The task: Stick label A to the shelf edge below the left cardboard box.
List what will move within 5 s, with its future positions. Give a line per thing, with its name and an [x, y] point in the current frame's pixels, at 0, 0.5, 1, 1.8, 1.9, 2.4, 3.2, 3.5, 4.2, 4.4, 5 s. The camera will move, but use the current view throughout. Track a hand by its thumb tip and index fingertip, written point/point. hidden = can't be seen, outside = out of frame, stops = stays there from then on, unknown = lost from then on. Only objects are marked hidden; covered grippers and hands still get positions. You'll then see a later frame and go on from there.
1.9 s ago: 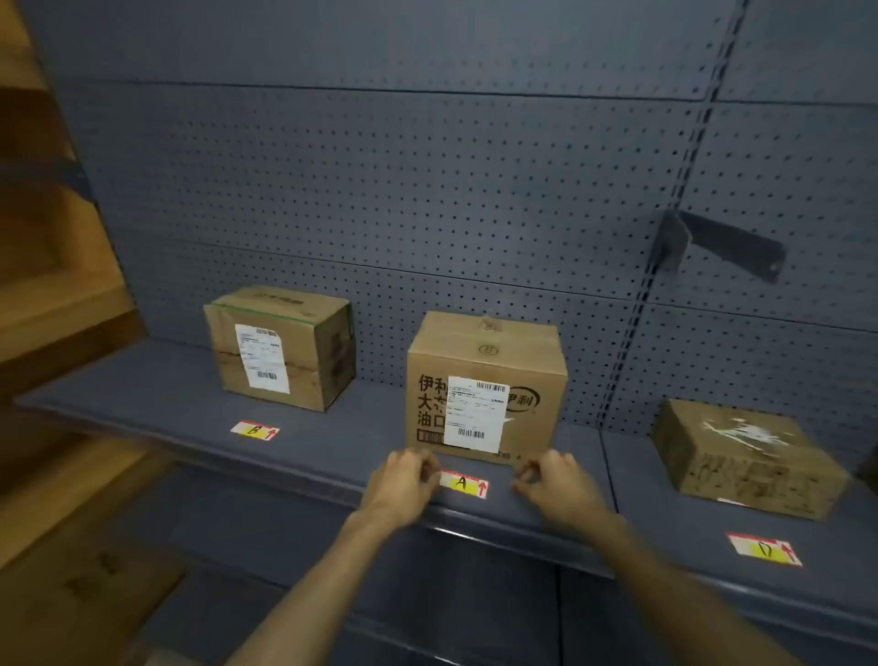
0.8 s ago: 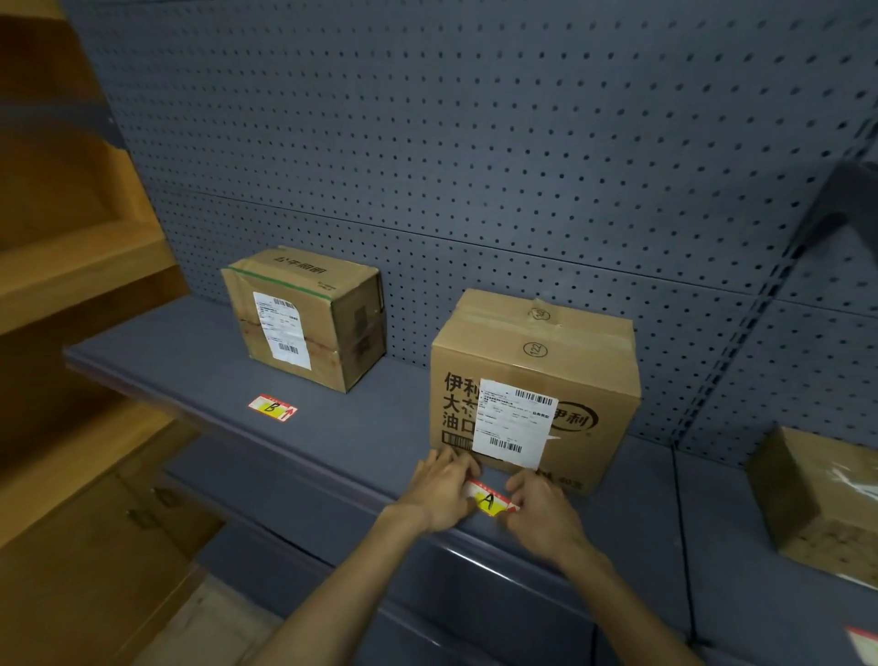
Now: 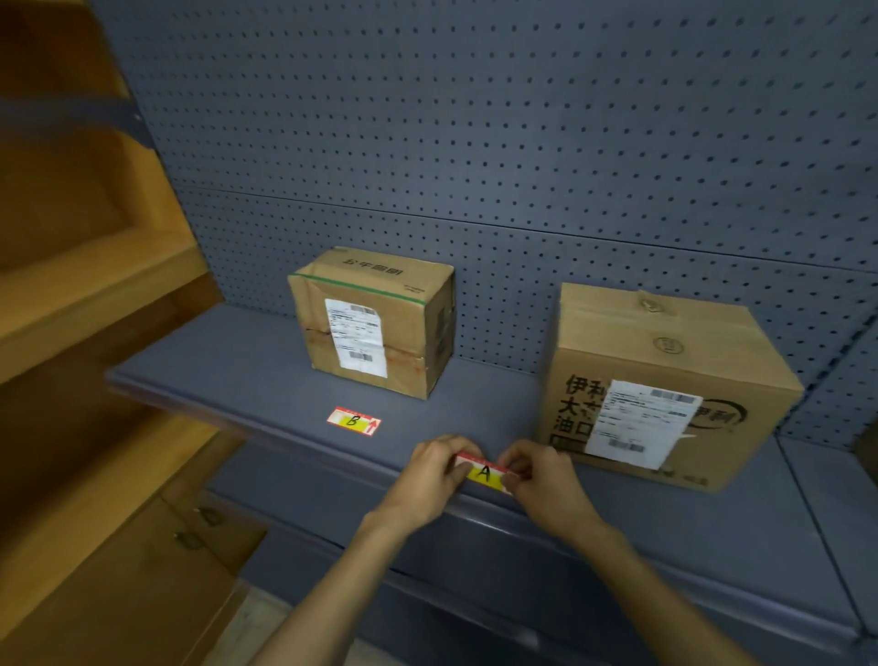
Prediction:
red and yellow label A: [484, 474] [369, 451] [336, 439] [331, 447] [329, 449] [330, 455] [329, 460] stops
left hand: [467, 463]/[479, 457] [348, 444]/[360, 434] [312, 432]/[326, 421] [308, 434]/[320, 428] [308, 436]/[320, 430] [308, 447]/[318, 438] [308, 452]/[317, 439] [308, 452]/[316, 439] [309, 451]/[317, 439] [308, 451]/[317, 437] [335, 415]/[339, 400]
right hand: [512, 483]/[503, 476] [392, 456]/[390, 452] [358, 441]/[355, 438] [355, 449]/[348, 448] [354, 450]/[348, 450] [353, 461]/[349, 454] [355, 468]/[350, 452] [354, 468]/[351, 451] [349, 465]/[349, 451] [349, 462]/[352, 444] [362, 425]/[372, 407]

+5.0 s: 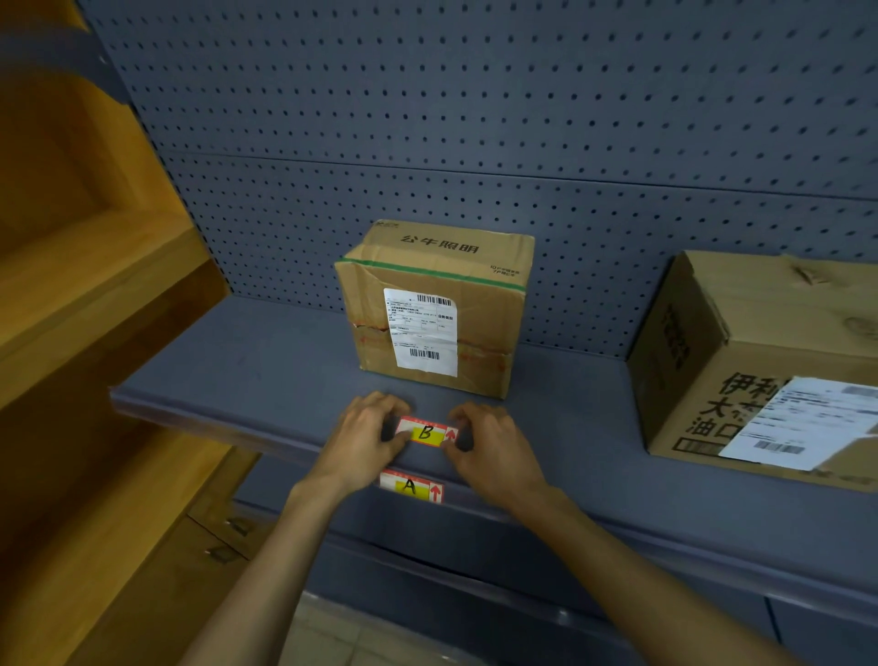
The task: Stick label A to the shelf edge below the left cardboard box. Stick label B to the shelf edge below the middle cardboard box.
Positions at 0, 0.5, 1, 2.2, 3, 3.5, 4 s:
red and yellow label B: [427, 433] [427, 433] [428, 433] [523, 441] [743, 510] [804, 562] [802, 575]
left hand: [410, 430]/[410, 412] [415, 432]/[416, 398] [413, 434]/[418, 412] [491, 434]/[501, 426] [703, 497]/[730, 492] [759, 545]/[790, 544] [770, 559]/[781, 554]
right hand: [446, 442]/[453, 417] [450, 444]/[453, 414] [447, 443]/[447, 416] [553, 440]/[554, 438] [780, 513]/[795, 511] [849, 570]/[862, 572] [850, 592]/[862, 593]

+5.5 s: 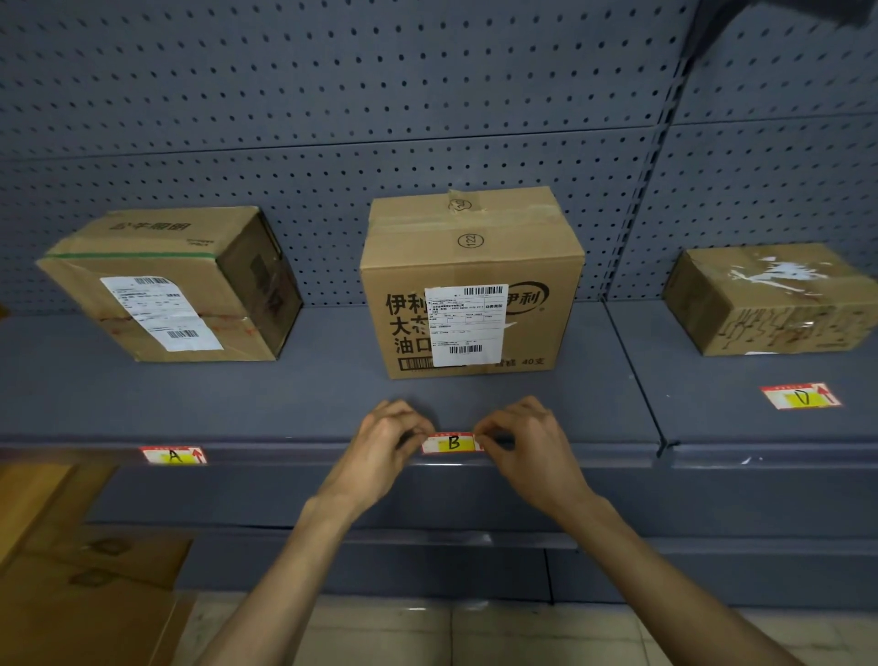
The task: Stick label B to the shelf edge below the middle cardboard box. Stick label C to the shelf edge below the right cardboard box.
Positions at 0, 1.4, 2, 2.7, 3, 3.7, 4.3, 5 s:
red and yellow label B: [453, 442] [458, 449] [460, 454] [461, 457] [462, 457] [469, 455] [452, 451] [452, 451]
left hand: [425, 434]/[435, 430] [432, 439]/[441, 434] [430, 447]/[435, 441] [424, 455]/[436, 447] [423, 457]/[435, 446] [433, 464]/[442, 454] [588, 508]/[587, 492] outside
right hand: [483, 439]/[477, 439] [492, 448]/[490, 446] [493, 455]/[495, 445] [492, 461]/[492, 450] [492, 461]/[491, 451] [507, 486]/[509, 458] [676, 555]/[686, 510] outside

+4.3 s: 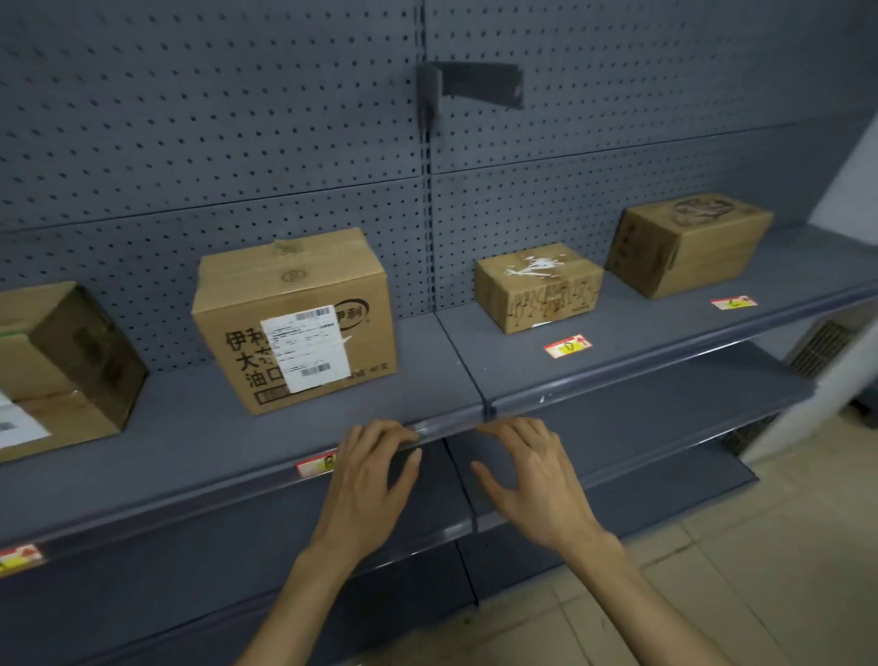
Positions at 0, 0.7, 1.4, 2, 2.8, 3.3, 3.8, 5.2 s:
red and yellow label C: [734, 302] [734, 302] [734, 302] [734, 302] [731, 304] [722, 311] [716, 308] [569, 382]
left hand: [414, 452]/[415, 443] [631, 422]/[625, 410] [674, 352]/[675, 344] [697, 320]/[693, 315] [729, 300]/[718, 296] [724, 302]/[712, 295] [713, 297]/[717, 290] [573, 371]/[575, 365]
right hand: [480, 465]/[483, 433] [676, 441]/[676, 407] [700, 357]/[704, 339] [711, 329]/[713, 313] [763, 300]/[761, 294] [748, 302]/[741, 295] [740, 300]/[743, 293] [604, 365]/[605, 361]

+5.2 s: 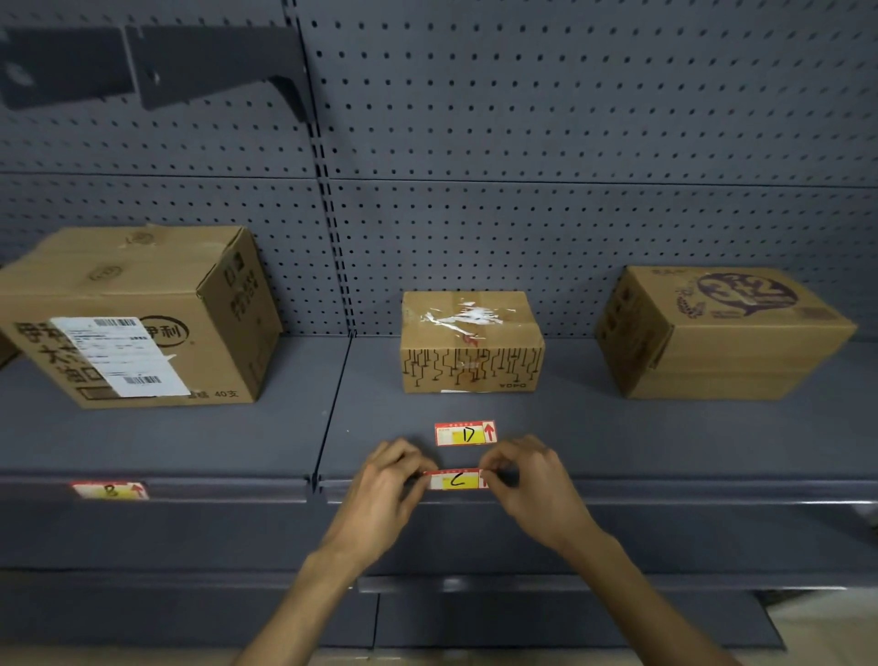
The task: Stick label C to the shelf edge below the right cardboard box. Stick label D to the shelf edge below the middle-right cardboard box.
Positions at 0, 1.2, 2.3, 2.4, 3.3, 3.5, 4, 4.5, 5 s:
red and yellow label D: [465, 434] [465, 434] [467, 434] [467, 434] [511, 422] [566, 430] [720, 465] [757, 471] [755, 484]
left hand: [429, 478]/[437, 470] [428, 478]/[433, 464] [456, 433]/[455, 407] [455, 431]/[456, 407] [492, 413]/[495, 417] [548, 416]/[548, 423] [708, 450]/[706, 450] [739, 459]/[739, 456] [740, 474]/[739, 469]
right hand: [486, 480]/[483, 476] [488, 481]/[488, 475] [489, 434]/[486, 399] [488, 433]/[485, 401] [533, 420]/[531, 418] [590, 428]/[589, 427] [746, 463]/[746, 457] [788, 471]/[789, 469] [785, 488]/[787, 482]

